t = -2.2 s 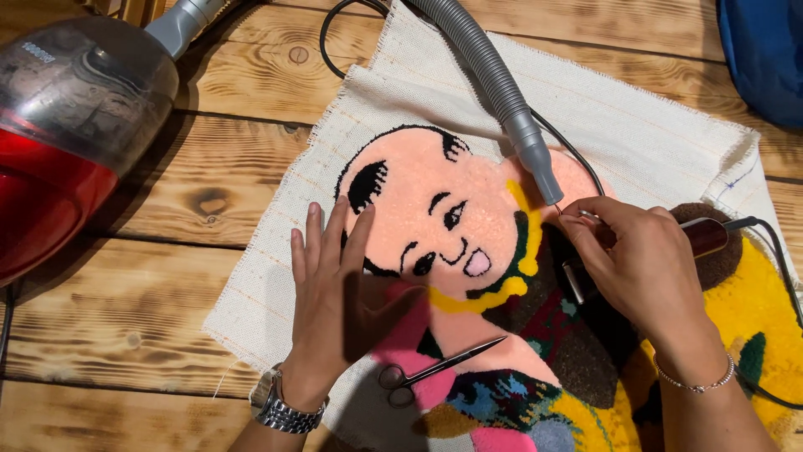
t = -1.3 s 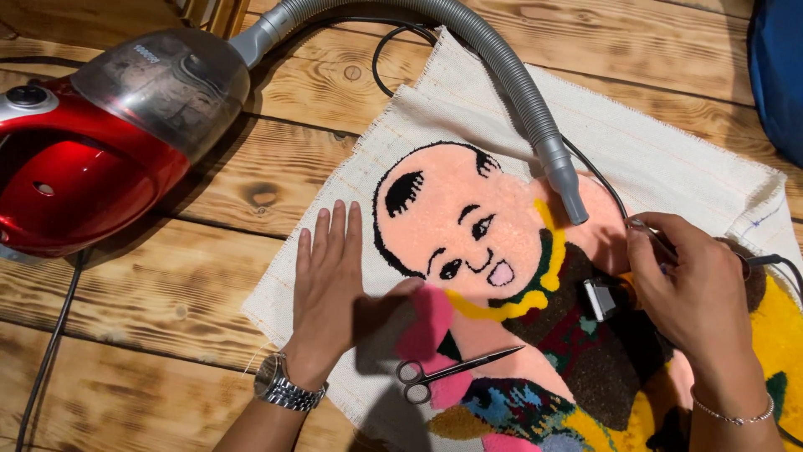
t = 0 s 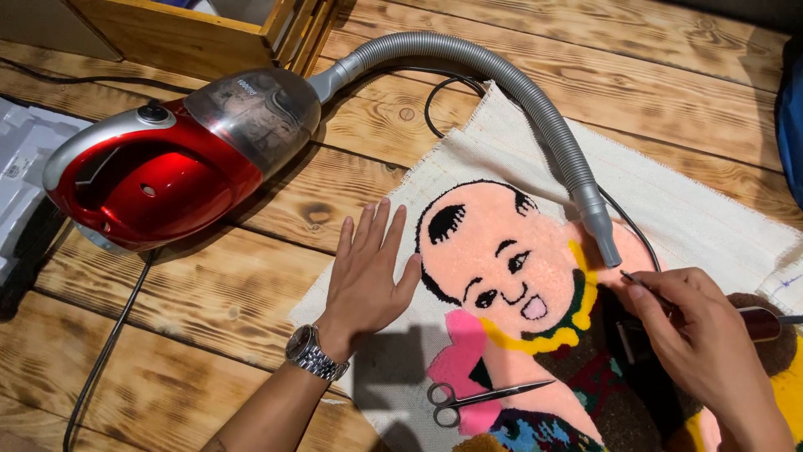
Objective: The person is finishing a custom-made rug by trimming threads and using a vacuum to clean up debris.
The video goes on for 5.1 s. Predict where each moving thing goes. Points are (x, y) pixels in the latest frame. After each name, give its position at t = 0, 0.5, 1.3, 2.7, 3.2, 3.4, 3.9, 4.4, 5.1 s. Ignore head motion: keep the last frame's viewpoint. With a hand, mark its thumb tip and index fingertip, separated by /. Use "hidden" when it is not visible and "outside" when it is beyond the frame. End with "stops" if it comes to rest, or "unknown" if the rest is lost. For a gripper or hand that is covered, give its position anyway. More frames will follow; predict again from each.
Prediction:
metal tweezers: (642, 286) (594, 356) (565, 227) (538, 199) (515, 207) (507, 214) (494, 223) stops
left hand: (417, 259)/(397, 207) (410, 250)/(403, 200) (480, 252)/(446, 185) (453, 206)/(431, 160) (458, 211)/(427, 162) stops
right hand: (635, 293)/(636, 278) (598, 375)/(594, 351) (560, 238)/(554, 226) (534, 205)/(529, 199) (502, 217)/(506, 203) (493, 224)/(497, 209) (477, 235)/(483, 222) stops

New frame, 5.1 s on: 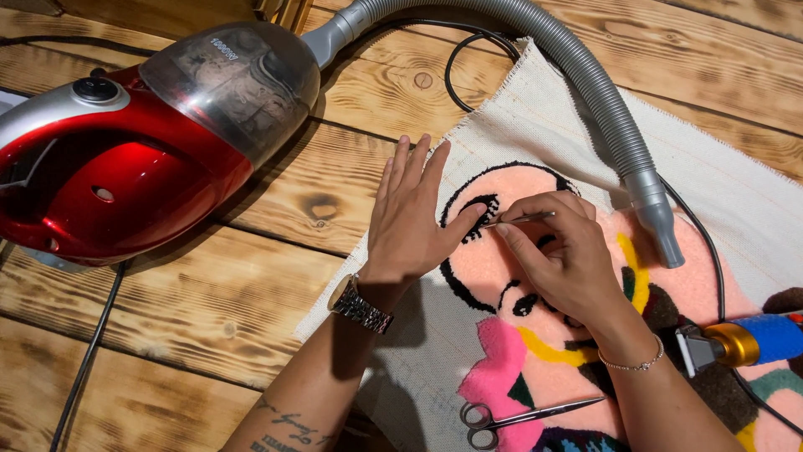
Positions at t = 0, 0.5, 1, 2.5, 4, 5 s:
metal tweezers: (521, 220) (520, 220) (529, 217) (514, 234) (512, 235) (532, 223)
left hand: (480, 208)/(440, 142) (480, 209)/(440, 141) (481, 209)/(439, 141) (475, 229)/(445, 137) unknown
right hand: (503, 232)/(509, 218) (501, 232)/(507, 219) (514, 227)/(517, 215) (496, 249)/(500, 236) (495, 246)/(500, 234) (513, 231)/(521, 220)

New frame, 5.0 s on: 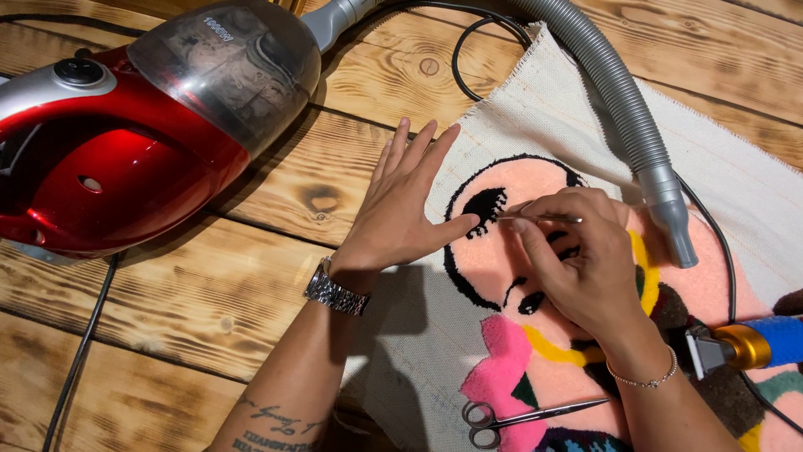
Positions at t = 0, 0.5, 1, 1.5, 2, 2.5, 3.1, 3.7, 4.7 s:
metal tweezers: (540, 218) (518, 227) (514, 226) (520, 225) (514, 226) (520, 224) (513, 224) (516, 225) (509, 231)
right hand: (519, 225)/(527, 215) (502, 239)/(507, 226) (498, 240)/(503, 227) (502, 238)/(509, 227) (498, 238)/(503, 226) (504, 237)/(510, 224) (497, 238)/(503, 227) (501, 237)/(506, 224) (493, 245)/(500, 233)

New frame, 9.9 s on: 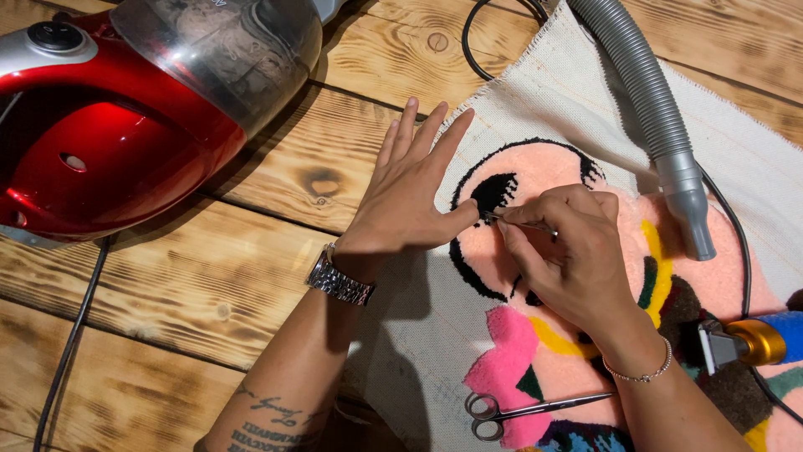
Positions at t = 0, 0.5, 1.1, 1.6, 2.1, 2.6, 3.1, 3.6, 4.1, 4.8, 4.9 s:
metal tweezers: (524, 225) (524, 228) (536, 223) (529, 228) (537, 221) (574, 200) (639, 186) (574, 210) (600, 192) (573, 194) (563, 201)
left hand: (467, 211)/(466, 109) (466, 210)/(467, 111) (477, 245)/(472, 116) (481, 221)/(466, 113) (481, 214)/(466, 111) (492, 210)/(463, 110) (479, 192)/(461, 113) (481, 186)/(459, 115) (486, 207)/(462, 113) stops
right hand: (505, 233)/(513, 221) (506, 239)/(517, 229) (514, 232)/(526, 221) (508, 239)/(522, 228) (519, 234)/(530, 215) (547, 206)/(554, 190) (615, 191)/(608, 199) (530, 215)/(576, 223) (580, 196)/(572, 193) (550, 205)/(550, 187) (543, 209)/(540, 193)

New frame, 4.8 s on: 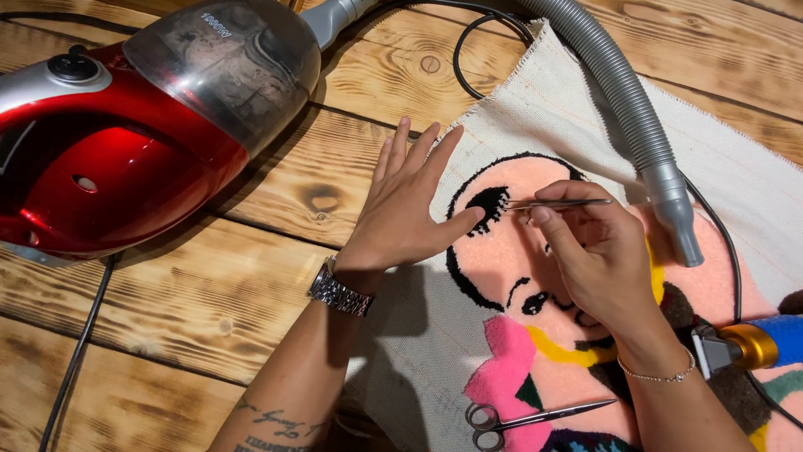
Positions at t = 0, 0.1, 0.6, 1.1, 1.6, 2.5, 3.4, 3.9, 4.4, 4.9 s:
metal tweezers: (560, 203) (551, 210) (532, 220) (525, 221) (525, 221) (533, 221) (527, 221) (538, 219) (521, 224) (544, 213)
right hand: (539, 215)/(538, 197) (531, 218)/(529, 204) (512, 234)/(510, 220) (505, 235)/(505, 221) (506, 234)/(507, 222) (512, 234)/(512, 221) (510, 233)/(509, 221) (518, 231)/(518, 216) (507, 234)/(504, 222) (522, 223)/(525, 211)

